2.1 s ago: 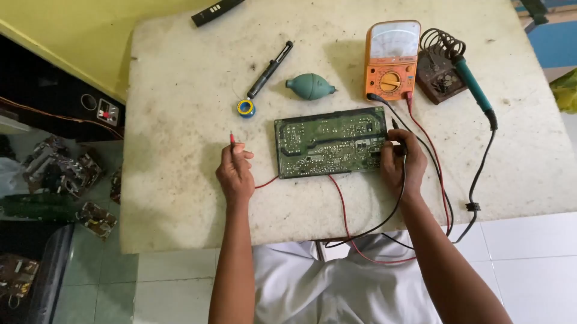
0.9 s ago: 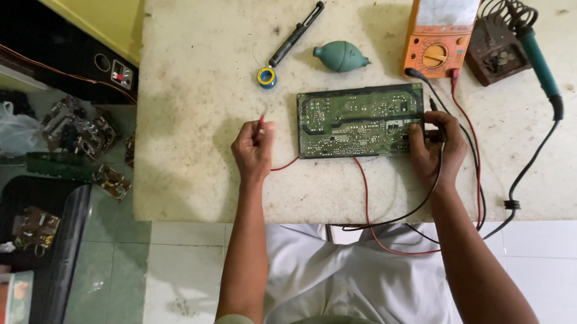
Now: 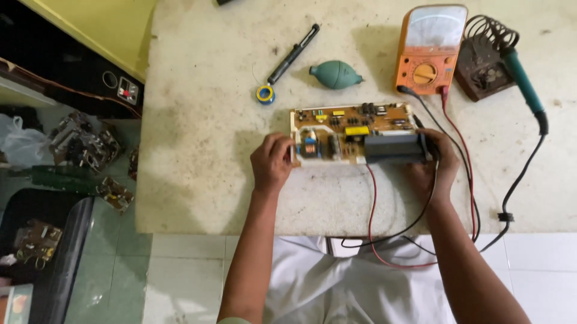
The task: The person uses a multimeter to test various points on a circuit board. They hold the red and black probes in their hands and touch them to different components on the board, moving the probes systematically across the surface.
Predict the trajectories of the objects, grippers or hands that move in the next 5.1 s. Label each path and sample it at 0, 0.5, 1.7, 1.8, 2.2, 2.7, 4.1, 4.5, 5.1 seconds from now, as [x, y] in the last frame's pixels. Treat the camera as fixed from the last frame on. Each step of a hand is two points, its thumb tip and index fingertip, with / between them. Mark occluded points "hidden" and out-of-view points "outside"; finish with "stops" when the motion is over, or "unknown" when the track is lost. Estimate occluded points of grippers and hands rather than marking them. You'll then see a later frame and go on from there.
red multimeter probe: [290, 151] [284, 158] [288, 158] [287, 157] [288, 156] [292, 162] [287, 201] [293, 226] [298, 144]
black multimeter probe: [425, 135] [418, 132] [426, 129] [426, 129] [427, 129] [437, 137] [385, 98] [408, 125] [370, 166]
teal rubber air blower: [335, 75] [335, 75] [335, 75] [335, 75] [335, 75] [335, 75] [337, 74] [337, 56] [337, 56]
left hand: [293, 144]/[292, 143] [283, 147]/[288, 148] [275, 151]/[289, 143] [274, 151]/[289, 144] [283, 145]/[291, 143] [293, 156]/[299, 151] [280, 228]/[290, 217] [281, 258]/[297, 220] [304, 143]/[308, 135]
right hand: [411, 148]/[421, 130] [388, 158]/[417, 129] [392, 157]/[420, 137] [393, 156]/[421, 137] [386, 156]/[421, 134] [408, 159]/[436, 138] [375, 91]/[384, 78] [404, 129]/[397, 114] [362, 166]/[363, 160]

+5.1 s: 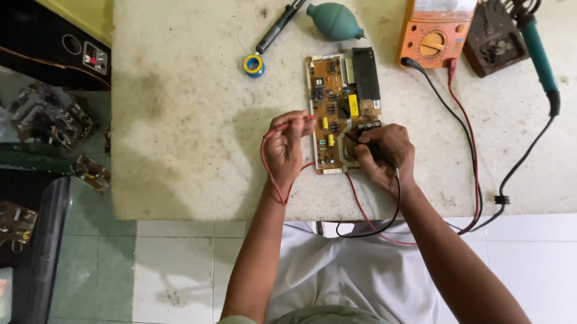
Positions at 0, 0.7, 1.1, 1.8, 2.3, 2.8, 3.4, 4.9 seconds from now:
red multimeter probe: [292, 123] [308, 131] stops
left hand: [299, 123]/[304, 113] [323, 130]/[321, 125] stops
right hand: [360, 147]/[362, 141] [355, 145]/[354, 140] [357, 145]/[356, 139] [364, 145]/[363, 139] [358, 147]/[357, 138] [357, 144]/[356, 135] [357, 141]/[355, 134] [354, 141]/[352, 131]

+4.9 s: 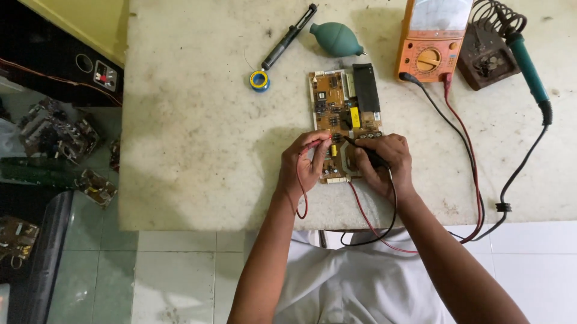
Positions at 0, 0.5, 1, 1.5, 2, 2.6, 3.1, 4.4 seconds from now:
red multimeter probe: [316, 142] [316, 143] [309, 128] [310, 123] stops
black multimeter probe: [368, 152] [369, 153] [369, 142] [364, 142] [361, 145] [362, 143] stops
left hand: [330, 140]/[329, 137] [329, 140]/[328, 137] [321, 125]/[322, 120] [323, 120]/[322, 117] [324, 123]/[325, 121] [325, 121]/[326, 120] [324, 119]/[325, 117] [325, 117]/[325, 114]
right hand: [358, 152]/[355, 142] [358, 151]/[356, 144] [359, 140]/[358, 134] [356, 140]/[354, 135] [351, 141]/[349, 136] [352, 140]/[350, 135] [352, 137]/[350, 131] [350, 134]/[348, 127]

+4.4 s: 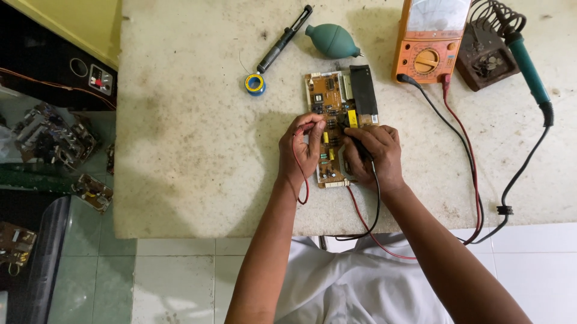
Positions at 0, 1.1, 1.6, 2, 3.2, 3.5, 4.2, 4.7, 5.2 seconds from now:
red multimeter probe: [309, 126] [308, 117] [311, 118] [311, 118] [311, 117] [311, 118] [312, 119] [312, 118] [287, 90]
black multimeter probe: [357, 143] [366, 118] [361, 125] [358, 126] [356, 127] [354, 126] [356, 128] [356, 127] [374, 102]
left hand: [320, 121]/[321, 118] [321, 113]/[318, 109] [323, 114]/[321, 111] [325, 115]/[323, 113] [324, 115]/[323, 112] [325, 115]/[322, 112] [326, 115]/[324, 111] [327, 115]/[324, 111] [301, 83]/[303, 79]
right hand: [347, 138]/[344, 131] [358, 114]/[357, 106] [350, 125]/[350, 117] [348, 125]/[345, 118] [347, 124]/[345, 120] [347, 123]/[344, 118] [346, 124]/[343, 119] [346, 123]/[343, 118] [365, 101]/[366, 97]

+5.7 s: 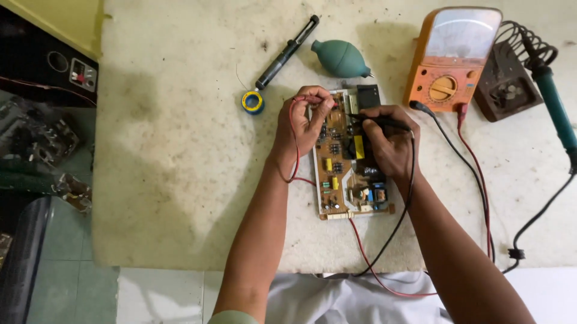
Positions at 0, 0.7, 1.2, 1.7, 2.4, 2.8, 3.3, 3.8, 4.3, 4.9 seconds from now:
red multimeter probe: [315, 100] [322, 103] [321, 102] [319, 98] [320, 98] [305, 93] [310, 94] [309, 91] [318, 94] [318, 97]
black multimeter probe: [380, 121] [377, 105] [377, 103] [381, 106] [380, 107] [369, 105] [368, 108] [374, 104] stops
left hand: [330, 100]/[331, 100] [341, 103]/[338, 99] [339, 103]/[337, 102] [332, 97]/[332, 96] [335, 97]/[335, 97] [317, 92]/[319, 90] [322, 94]/[321, 94] [321, 91]/[321, 91] [334, 94]/[333, 90] [335, 95]/[335, 97]
right hand: [367, 119]/[367, 112] [364, 101]/[368, 95] [361, 100]/[366, 95] [367, 103]/[371, 99] [368, 104]/[372, 101] [356, 104]/[361, 98] [355, 102]/[357, 96] [364, 99]/[367, 93] [365, 102]/[371, 101] [362, 99]/[367, 96]

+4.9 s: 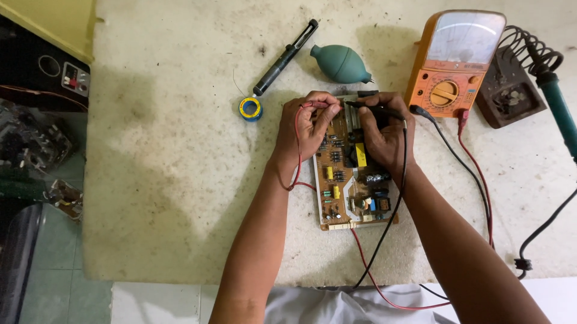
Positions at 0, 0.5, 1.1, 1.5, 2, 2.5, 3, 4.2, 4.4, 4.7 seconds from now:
red multimeter probe: [320, 104] [320, 107] [318, 105] [320, 106] [322, 107] [305, 105] [307, 106] [323, 104] [294, 92] [295, 98]
black multimeter probe: [377, 110] [381, 114] [385, 115] [385, 116] [385, 115] [376, 118] [373, 120] [370, 122] [381, 117] [439, 155]
left hand: [337, 102]/[337, 104] [337, 105]/[337, 111] [335, 103]/[338, 107] [338, 102]/[340, 111] [338, 105]/[340, 111] [321, 105]/[321, 106] [324, 107]/[325, 108] [335, 108]/[331, 102] [304, 93]/[303, 82] [306, 100]/[305, 92]
right hand: [364, 106]/[370, 103] [368, 109]/[375, 109] [369, 111]/[378, 110] [370, 112]/[378, 111] [370, 111]/[378, 111] [356, 118]/[367, 114] [355, 121]/[365, 117] [352, 124]/[360, 119] [358, 118]/[367, 110] [442, 168]/[424, 168]

